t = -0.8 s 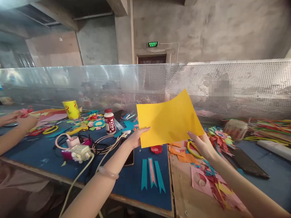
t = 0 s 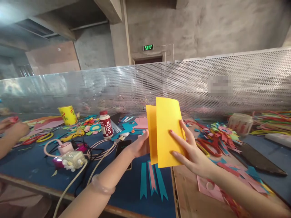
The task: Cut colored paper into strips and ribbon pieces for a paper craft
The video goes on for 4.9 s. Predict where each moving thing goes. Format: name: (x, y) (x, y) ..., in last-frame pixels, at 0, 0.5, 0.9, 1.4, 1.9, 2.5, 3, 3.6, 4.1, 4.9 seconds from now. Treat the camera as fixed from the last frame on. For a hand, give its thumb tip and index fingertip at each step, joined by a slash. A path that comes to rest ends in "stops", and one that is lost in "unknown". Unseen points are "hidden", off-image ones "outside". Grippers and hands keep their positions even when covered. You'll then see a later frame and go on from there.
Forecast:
yellow paper sheet: (166, 132) (166, 137) (166, 138) (166, 138) (167, 137) (172, 142) (173, 142) (173, 142) (173, 142) (170, 138)
left hand: (149, 130)/(163, 132) (164, 143)/(169, 133) (165, 144)/(170, 135) (166, 143)/(171, 135) (165, 143)/(171, 136) (167, 147)/(173, 140) (167, 146)/(174, 140) (168, 142)/(171, 135) (170, 143)/(171, 135) (166, 139)/(168, 133)
right hand: (174, 152)/(171, 131) (171, 155)/(166, 137) (169, 155)/(165, 137) (169, 154)/(164, 137) (175, 144)/(177, 126) (179, 137)/(173, 135) (179, 137)/(175, 135) (178, 138)/(175, 136) (178, 138)/(177, 135) (180, 136)/(173, 134)

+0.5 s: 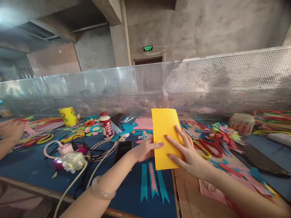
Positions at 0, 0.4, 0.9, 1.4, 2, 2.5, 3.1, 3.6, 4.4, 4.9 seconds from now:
yellow paper sheet: (166, 138) (166, 139) (166, 138) (168, 137) (173, 142) (174, 143) (173, 143) (174, 143) (170, 139) (170, 140)
left hand: (165, 144)/(170, 134) (166, 145)/(170, 136) (167, 144)/(172, 136) (166, 144)/(172, 137) (168, 148)/(174, 141) (168, 147)/(174, 141) (169, 143)/(172, 136) (170, 144)/(172, 136) (167, 140)/(168, 134) (166, 140)/(167, 135)
right hand: (171, 156)/(167, 138) (170, 156)/(166, 138) (170, 156)/(165, 138) (175, 145)/(178, 127) (179, 137)/(174, 136) (180, 138)/(176, 136) (179, 138)/(176, 136) (179, 139)/(178, 136) (180, 137)/(174, 135) (184, 141)/(174, 139)

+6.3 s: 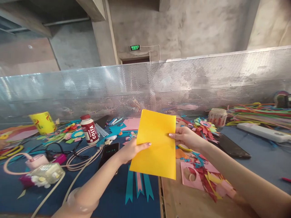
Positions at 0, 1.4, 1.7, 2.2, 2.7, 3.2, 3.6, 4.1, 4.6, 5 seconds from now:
yellow paper sheet: (156, 144) (145, 181) (145, 179) (145, 179) (139, 167) (148, 168) (145, 171) (146, 171) (144, 141) (143, 133)
left hand: (151, 144)/(154, 138) (143, 172)/(148, 172) (142, 174)/(148, 173) (139, 172)/(145, 171) (131, 162)/(139, 159) (137, 167)/(143, 164) (137, 172)/(143, 169) (138, 171)/(144, 171) (136, 148)/(143, 143) (137, 134)/(140, 129)
right hand: (170, 135)/(165, 135) (153, 165)/(154, 179) (166, 151)/(166, 159) (173, 148)/(173, 152) (177, 139)/(175, 145) (120, 184)/(119, 204) (112, 211)/outside outside/(88, 208) (132, 180)/(126, 159) (154, 148)/(148, 153)

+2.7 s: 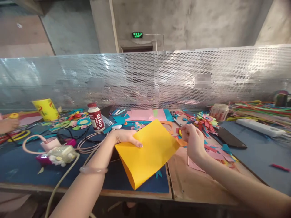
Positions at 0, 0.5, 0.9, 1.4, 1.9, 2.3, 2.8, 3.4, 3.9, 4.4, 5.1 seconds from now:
yellow paper sheet: (148, 151) (157, 152) (154, 154) (155, 154) (152, 129) (151, 122) (151, 121) (156, 128) (157, 118) (163, 120) (162, 117)
left hand: (141, 147)/(147, 145) (146, 151)/(150, 149) (146, 155)/(150, 154) (147, 154)/(151, 155) (145, 134)/(150, 131) (146, 123)/(148, 118) (147, 123)/(148, 119) (151, 127)/(153, 123) (149, 117)/(152, 116) (161, 126)/(165, 121) (139, 116)/(139, 117)
right hand: (184, 129)/(182, 133) (135, 163)/(136, 178) (128, 184)/(133, 195) outside/(106, 181) (146, 160)/(142, 141) (163, 135)/(156, 140) (166, 135)/(161, 140) (171, 127)/(162, 129) (172, 125)/(177, 115) (159, 141)/(168, 116) (185, 116)/(184, 113)

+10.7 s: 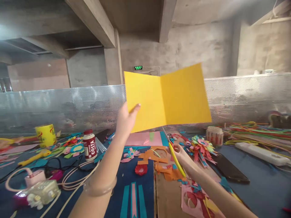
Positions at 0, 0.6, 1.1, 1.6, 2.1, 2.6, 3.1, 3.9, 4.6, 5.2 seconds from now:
yellow paper sheet: (164, 100) (153, 101) (162, 107) (164, 108) (166, 109) (167, 108) (171, 107) (172, 106) (170, 108) (174, 112)
left hand: (141, 106)/(139, 100) (132, 106)/(128, 103) (141, 109)/(138, 109) (143, 111)/(140, 109) (144, 111)/(141, 111) (145, 111)/(141, 112) (149, 112)/(144, 113) (149, 113)/(145, 112) (148, 114)/(144, 112) (152, 116)/(148, 118)
right hand: (167, 149)/(170, 149) (165, 156)/(166, 156) (168, 153)/(169, 156) (169, 155)/(171, 157) (169, 155)/(172, 157) (171, 154)/(173, 157) (173, 153)/(173, 154) (173, 152)/(177, 156) (169, 148)/(169, 155) (170, 147)/(169, 148)

